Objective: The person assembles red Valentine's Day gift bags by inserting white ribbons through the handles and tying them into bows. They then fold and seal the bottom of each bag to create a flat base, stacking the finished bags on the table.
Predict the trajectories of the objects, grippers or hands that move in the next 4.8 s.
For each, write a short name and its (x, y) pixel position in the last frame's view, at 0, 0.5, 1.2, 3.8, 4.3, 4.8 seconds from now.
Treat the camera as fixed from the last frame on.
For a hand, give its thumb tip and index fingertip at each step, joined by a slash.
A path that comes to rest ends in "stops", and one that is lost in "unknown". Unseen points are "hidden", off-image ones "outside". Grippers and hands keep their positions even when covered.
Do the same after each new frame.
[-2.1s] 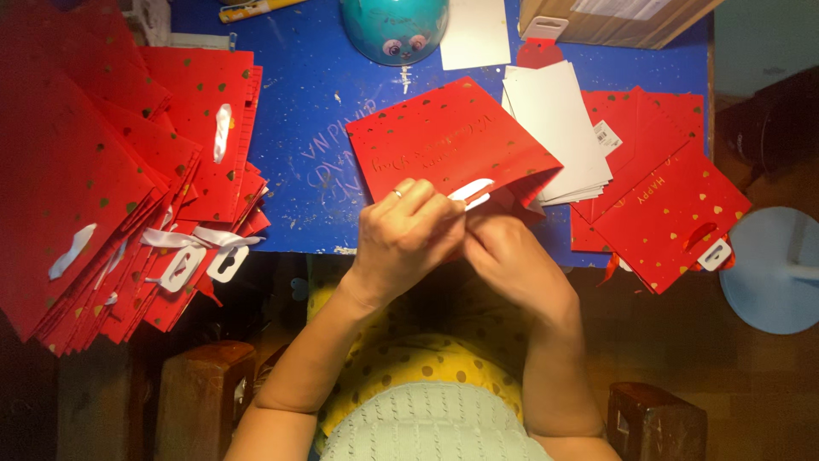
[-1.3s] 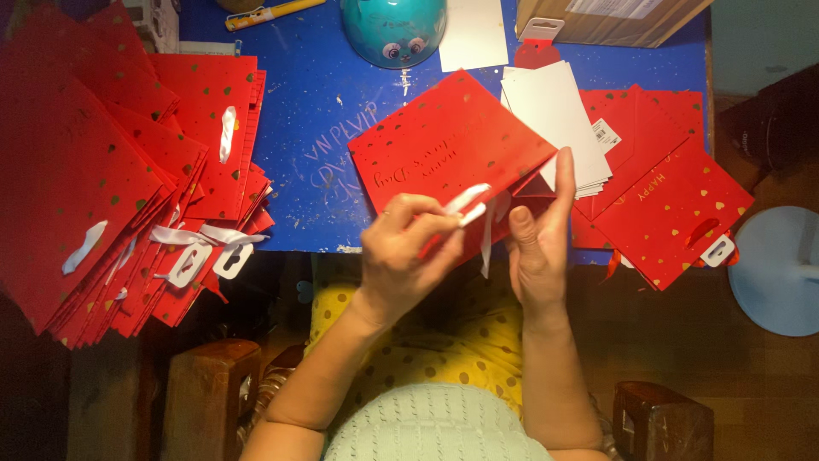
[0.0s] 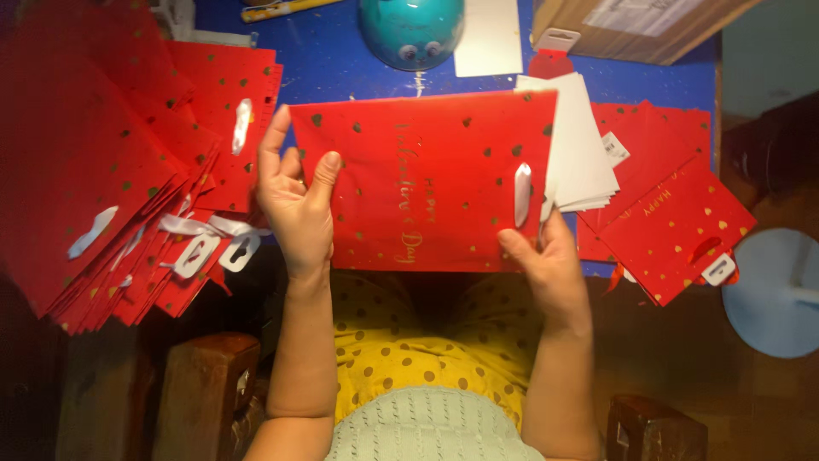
large red Valentine's gift bag: (422, 182) (244, 64) outside outside stops
left hand: (341, 155)/(291, 107) (321, 199)/(301, 168) (51, 224)/(16, 199) (299, 56)/(301, 63) (242, 163)/(241, 168) (282, 207)/(284, 184)
right hand: (509, 224)/(526, 173) (441, 136)/(452, 93) (177, 121)/(191, 54) (251, 122)/(234, 65) (218, 190)/(201, 121) (337, 180)/(340, 150)

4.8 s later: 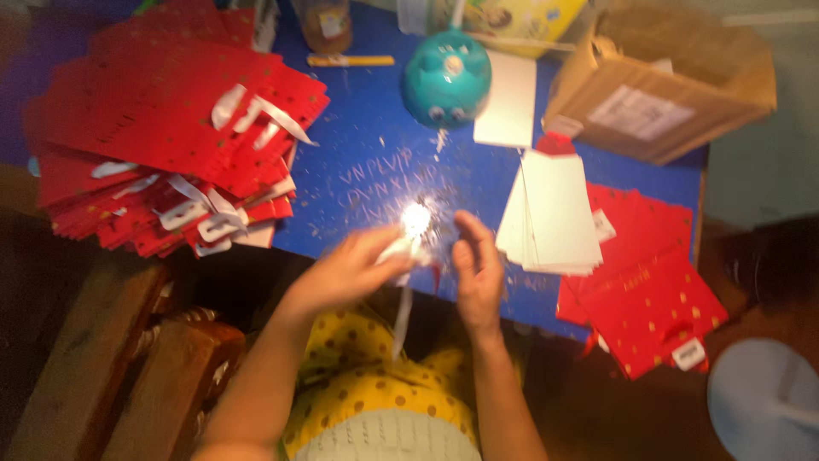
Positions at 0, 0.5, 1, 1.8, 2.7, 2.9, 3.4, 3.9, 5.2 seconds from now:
bunch of white and red ribbons: (407, 262) (456, 180) (433, 164) (396, 173) (396, 173) (396, 173) (396, 173) (396, 173) (436, 157)
small red gift bag with red ribbon: (646, 297) (646, 297) (646, 297) (634, 310) (621, 308) (624, 305) (615, 297) (610, 284) (618, 281)
left hand: (410, 259)/(410, 238) (440, 193)/(439, 149) (461, 210)/(455, 163) (553, 366)/(577, 334) (553, 313)/(556, 314) (557, 349)/(564, 315) (574, 339)/(588, 313) (562, 326)/(578, 305) (431, 191)/(432, 157)
right hand: (458, 243)/(461, 216) (498, 268)/(505, 244) (498, 270)/(499, 255) (636, 335)/(670, 322) (671, 343)/(692, 329) (676, 343)/(700, 328) (661, 336)/(665, 315) (613, 314)/(656, 289) (533, 281)/(565, 256)

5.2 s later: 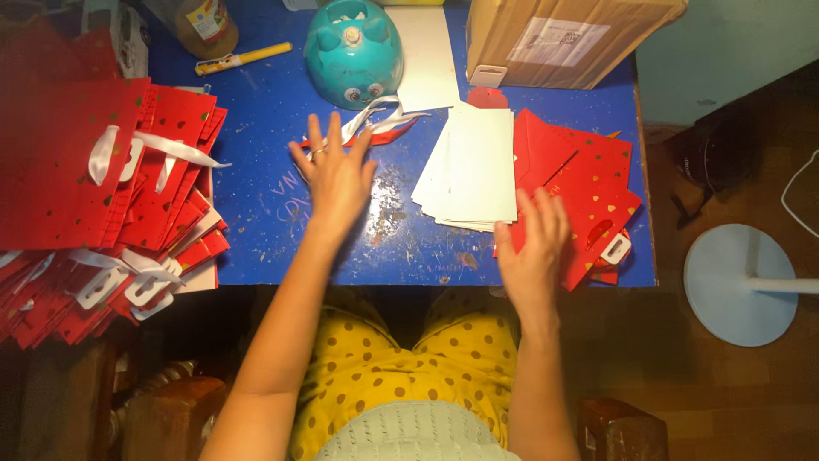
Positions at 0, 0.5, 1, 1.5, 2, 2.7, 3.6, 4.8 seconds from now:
large red Valentine's gift bag: (58, 164) (58, 164) (58, 164) (49, 137) (90, 203) stops
bunch of white and red ribbons: (371, 128) (268, 136) (255, 126) stops
small red gift bag with white ribbon: hidden hidden hidden hidden (308, 142) (436, 194) (427, 184) (410, 177)
left hand: (376, 165)/(368, 129) (296, 171)/(268, 143) (299, 189)/(280, 151) (142, 195)/(118, 150) (330, 195)/(324, 162) (392, 186)/(390, 161) (398, 150)/(378, 114) (367, 139)/(373, 126)
right hand: (499, 226)/(523, 192) (498, 226)/(514, 198) (314, 186)/(302, 157) (235, 157)/(254, 100) (395, 175)/(395, 168) (480, 165)/(479, 144) (437, 52)/(434, 55) (432, 5)/(433, 8)

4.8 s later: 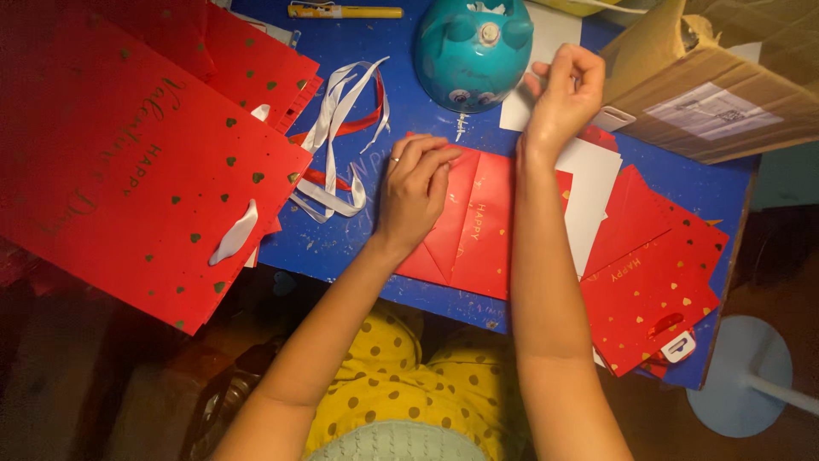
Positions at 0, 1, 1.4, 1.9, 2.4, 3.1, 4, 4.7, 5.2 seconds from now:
left hand: (442, 166)/(453, 155) (468, 182)/(458, 134) (452, 187)/(461, 144) (417, 217)/(442, 193) (437, 241)/(451, 239) (450, 234)/(465, 222) (478, 278)/(484, 219) (464, 246)/(465, 237) (460, 238)/(459, 234)
right hand: (560, 43)/(558, 45) (511, 177)/(505, 171) (513, 190)/(513, 191) (495, 223)/(476, 219) (492, 230)/(476, 218) (499, 227)/(486, 210) (508, 231)/(508, 203) (532, 236)/(556, 207) (555, 238)/(569, 217)

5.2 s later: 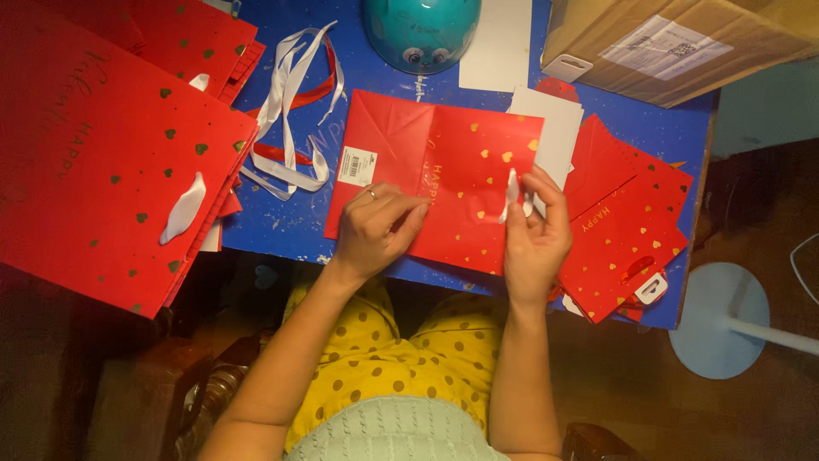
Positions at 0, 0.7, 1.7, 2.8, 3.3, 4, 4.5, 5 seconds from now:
small red gift bag with white ribbon: (438, 182) (551, 181) stops
small red gift bag with white ribbon: hidden hidden (237, 141) (443, 187) (440, 186) stops
left hand: (423, 206)/(422, 202) (400, 214)/(405, 209) (312, 234)/(257, 207) (426, 179)/(418, 136) (426, 175)/(418, 133) (402, 158)/(406, 140) (400, 172)/(409, 169) (392, 172)/(405, 161)
right hand: (514, 197)/(525, 176) (481, 193)/(479, 173) (335, 139)/(315, 119) (488, 117)/(481, 103) outside (449, 90)/(452, 88) (441, 176)/(444, 173) (430, 178)/(440, 184)

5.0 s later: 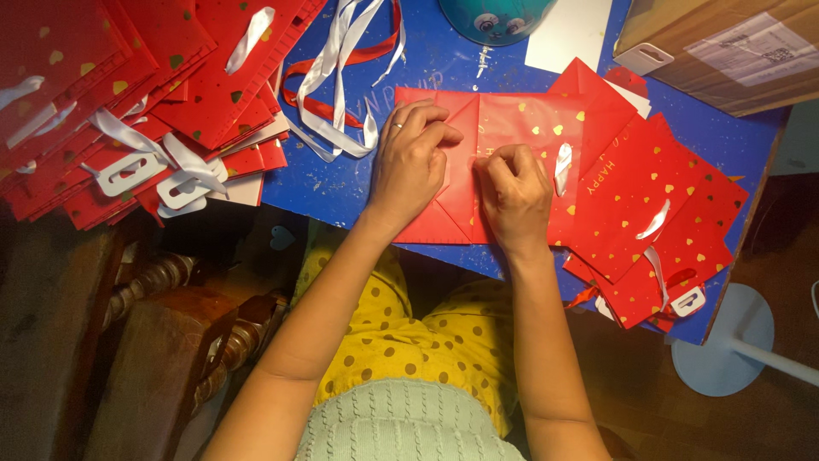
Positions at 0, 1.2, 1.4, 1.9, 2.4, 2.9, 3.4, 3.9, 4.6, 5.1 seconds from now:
small red gift bag with white ribbon: (484, 166) (482, 168) (480, 169) (482, 177) (507, 182) (593, 182) (582, 192) (588, 211) (659, 238) (685, 221)
left hand: (435, 150)/(452, 140) (435, 153)/(452, 146) (434, 152)/(452, 145) (434, 154)/(450, 148) (450, 178)/(464, 177) (512, 226)/(536, 204) (529, 246)/(538, 177) (517, 232)/(530, 170) (565, 289)/(590, 254) (561, 251)/(579, 231)
right hand: (475, 162)/(485, 170) (486, 187)/(478, 167) (496, 196)/(486, 190) (558, 189)/(578, 170) (578, 207)/(595, 198) (652, 237)/(675, 222) (649, 232)/(672, 221) (614, 263)/(613, 257) (664, 312)/(705, 306) (589, 255)/(625, 228)

